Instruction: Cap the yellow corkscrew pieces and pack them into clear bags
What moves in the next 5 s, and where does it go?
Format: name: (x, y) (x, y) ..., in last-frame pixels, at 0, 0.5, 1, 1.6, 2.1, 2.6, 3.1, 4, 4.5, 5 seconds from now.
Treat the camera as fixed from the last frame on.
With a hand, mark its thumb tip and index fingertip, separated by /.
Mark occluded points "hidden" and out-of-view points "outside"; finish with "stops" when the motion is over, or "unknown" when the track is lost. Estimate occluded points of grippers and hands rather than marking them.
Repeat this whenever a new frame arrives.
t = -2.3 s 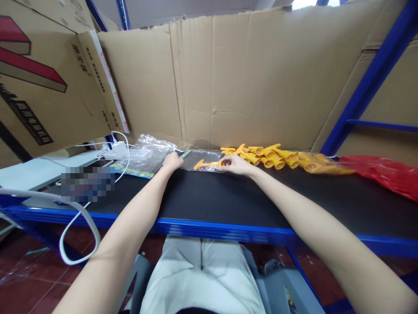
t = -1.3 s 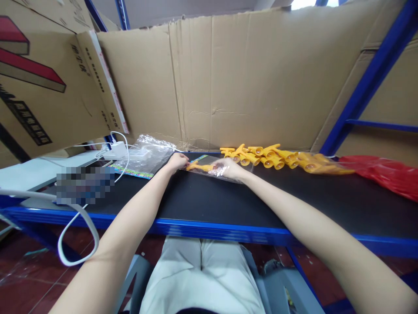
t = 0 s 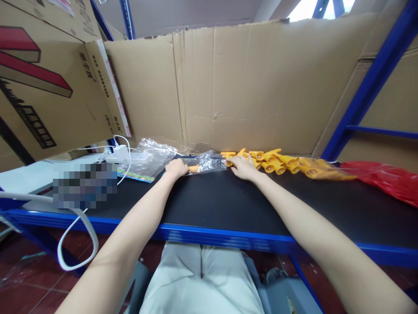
clear bag with colorful header: (202, 164) (202, 165) (202, 167) (202, 168) (201, 168) (199, 169) (199, 168) (185, 165) (187, 166) (205, 173)
yellow corkscrew piece: (191, 169) (192, 169) (192, 170) (193, 171) (191, 170) (190, 171) (190, 170) (177, 173) (177, 173) (191, 177)
yellow corkscrew piece: hidden (229, 159) (231, 159) (226, 164) (231, 164) (228, 162) (226, 160) (227, 163) (224, 167) (214, 170)
left hand: (186, 166)/(181, 165) (186, 171)/(190, 164) unknown
right hand: (233, 167)/(227, 161) (228, 166)/(229, 160) (235, 163)/(236, 162) (233, 165)/(232, 161) (240, 166)/(237, 160) (235, 165)/(232, 160) (233, 163)/(232, 160) (234, 166)/(232, 160) (223, 169)/(222, 165) (219, 174)/(218, 168)

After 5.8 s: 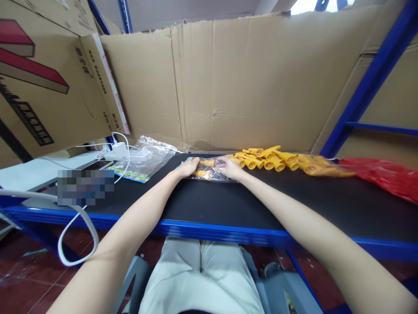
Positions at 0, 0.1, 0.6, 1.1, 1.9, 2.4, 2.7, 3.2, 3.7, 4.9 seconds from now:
yellow corkscrew piece: (198, 174) (199, 174) (196, 176) (189, 172) (191, 173) (191, 173) (193, 174) (193, 175) hidden (200, 175)
yellow corkscrew piece: (207, 163) (207, 163) (204, 164) (197, 160) (198, 161) (198, 161) (201, 163) (203, 165) hidden hidden
yellow corkscrew piece: hidden hidden (233, 160) (232, 160) (228, 168) (225, 170) (222, 165) (223, 166) (212, 166) (206, 165)
right hand: (214, 169)/(214, 161) (215, 169)/(214, 165) (218, 170)/(210, 170) (234, 166)/(231, 161) (224, 169)/(219, 166) (234, 174)/(235, 174) (232, 171)/(232, 168) (231, 170)/(230, 169) (224, 167)/(220, 164) (213, 170)/(208, 170)

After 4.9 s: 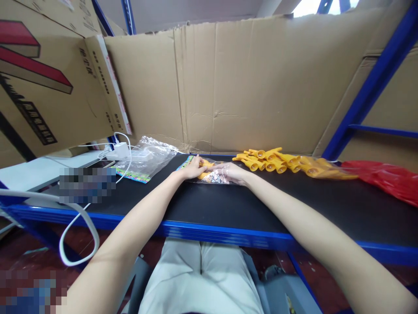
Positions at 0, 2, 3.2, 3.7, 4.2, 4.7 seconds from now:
clear bag with colorful header: (210, 174) hidden (209, 171) (209, 170) (210, 168) (207, 166)
yellow corkscrew piece: (247, 161) (224, 166) (213, 173) (211, 173) (209, 171) (203, 170)
yellow corkscrew piece: hidden hidden hidden (250, 161) (245, 158) (236, 168)
right hand: (214, 171)/(210, 170) (229, 169)/(225, 169) (225, 168)/(220, 166) (221, 175)/(218, 174) (248, 161)/(246, 158) (239, 169)/(230, 166)

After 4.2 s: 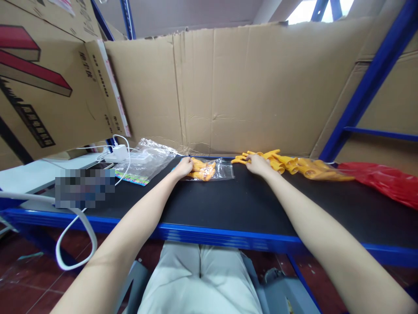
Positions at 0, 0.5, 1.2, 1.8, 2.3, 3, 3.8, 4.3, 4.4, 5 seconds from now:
clear bag with colorful header: (209, 170) (205, 168) (208, 170) (209, 172) (210, 174) (209, 175) (207, 173) (213, 181) (213, 181) (212, 185)
yellow corkscrew piece: (244, 160) (234, 170) (226, 168) (221, 178) (220, 177) (210, 180) hidden hidden hidden hidden
left hand: (192, 164)/(193, 165) (189, 162)/(189, 164) (197, 165)/(198, 164) (199, 157)/(197, 159) (204, 162)/(199, 160) (208, 159)/(208, 162) (192, 158)/(190, 163) (197, 161)/(195, 162) stops
right hand: (246, 163)/(245, 160) (238, 171)/(229, 168) (228, 174)/(221, 169) (217, 172)/(212, 165) (222, 169)/(223, 170) (214, 175)/(213, 171) (230, 163)/(232, 164) (228, 166)/(228, 167) stops

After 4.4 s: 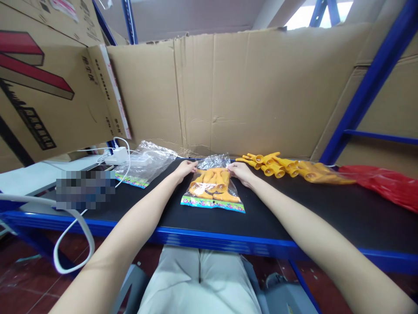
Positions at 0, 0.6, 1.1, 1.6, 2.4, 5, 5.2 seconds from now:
clear bag with colorful header: (213, 184) (212, 188) (211, 189) (211, 189) (205, 191) hidden (324, 170)
left hand: (198, 163)/(196, 167) (197, 162)/(197, 166) (195, 168)/(197, 164) (191, 170)/(194, 170) (192, 164)/(196, 168) (185, 164)/(191, 164) (176, 166)/(173, 156)
right hand: (227, 168)/(228, 169) (226, 169)/(229, 168) (224, 170)/(224, 168) (228, 173)/(228, 171) (208, 175)/(208, 177) unknown

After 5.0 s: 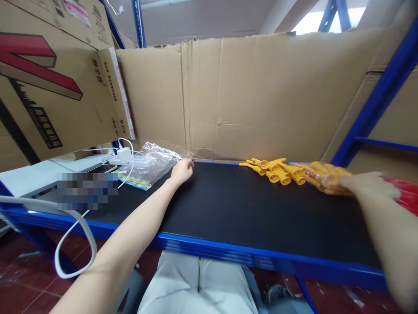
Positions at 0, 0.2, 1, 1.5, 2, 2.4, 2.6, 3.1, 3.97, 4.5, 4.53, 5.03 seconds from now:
second clear bag with colorful header: (149, 166) (147, 166) (148, 165) (148, 165) (149, 164) (198, 155) (204, 168) (199, 167) (199, 171) (189, 170) (189, 170) (204, 171)
yellow corkscrew piece: hidden hidden hidden hidden hidden hidden (253, 168) (252, 169) (231, 179) (236, 178) stops
left hand: (188, 167)/(193, 167) (179, 169)/(176, 158) (169, 171)/(166, 168) (174, 170)/(167, 166) (167, 164)/(169, 162) (197, 169)/(208, 166) (197, 179)/(208, 178) (203, 178)/(205, 174) (199, 175)/(198, 178) (221, 179)/(212, 172) (221, 180)/(213, 172) (229, 173)/(228, 175)

